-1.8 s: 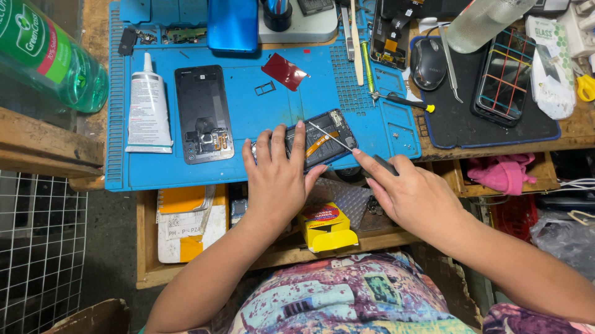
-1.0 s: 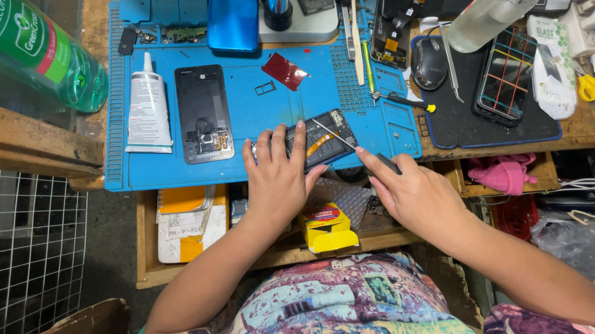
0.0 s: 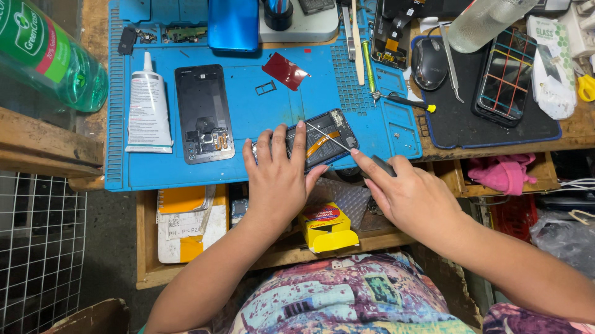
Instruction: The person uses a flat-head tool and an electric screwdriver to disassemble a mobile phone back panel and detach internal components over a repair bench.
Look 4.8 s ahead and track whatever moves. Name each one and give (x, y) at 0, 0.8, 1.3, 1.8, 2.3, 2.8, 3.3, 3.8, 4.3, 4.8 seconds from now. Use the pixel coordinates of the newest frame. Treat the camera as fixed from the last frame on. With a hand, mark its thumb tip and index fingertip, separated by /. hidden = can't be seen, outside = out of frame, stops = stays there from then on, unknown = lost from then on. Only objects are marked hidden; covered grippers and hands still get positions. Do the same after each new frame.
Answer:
flat-head screwdriver with dark handle: (356, 154) (356, 153) (361, 152) (367, 147) (374, 135) (373, 130) (374, 130) (378, 132) (385, 133) (388, 133)
right hand: (369, 187)/(354, 154) (370, 187)/(355, 152) (373, 187)/(360, 151) (382, 178)/(362, 148) (401, 159)/(372, 138) (399, 149)/(371, 132) (400, 149)/(371, 132) (403, 155)/(376, 135) (408, 157)/(382, 136) (412, 158)/(386, 135)

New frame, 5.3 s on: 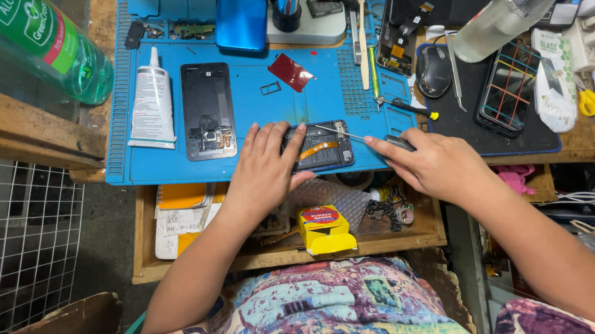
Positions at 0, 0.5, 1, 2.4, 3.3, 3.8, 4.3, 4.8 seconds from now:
flat-head screwdriver with dark handle: (370, 140) (366, 141) (364, 141) (365, 144) (360, 144) (358, 144) stops
right hand: (394, 163)/(367, 142) (390, 163)/(362, 143) (389, 164)/(361, 144) (388, 167)/(360, 145) (384, 169)/(355, 145) (381, 171)/(354, 146) stops

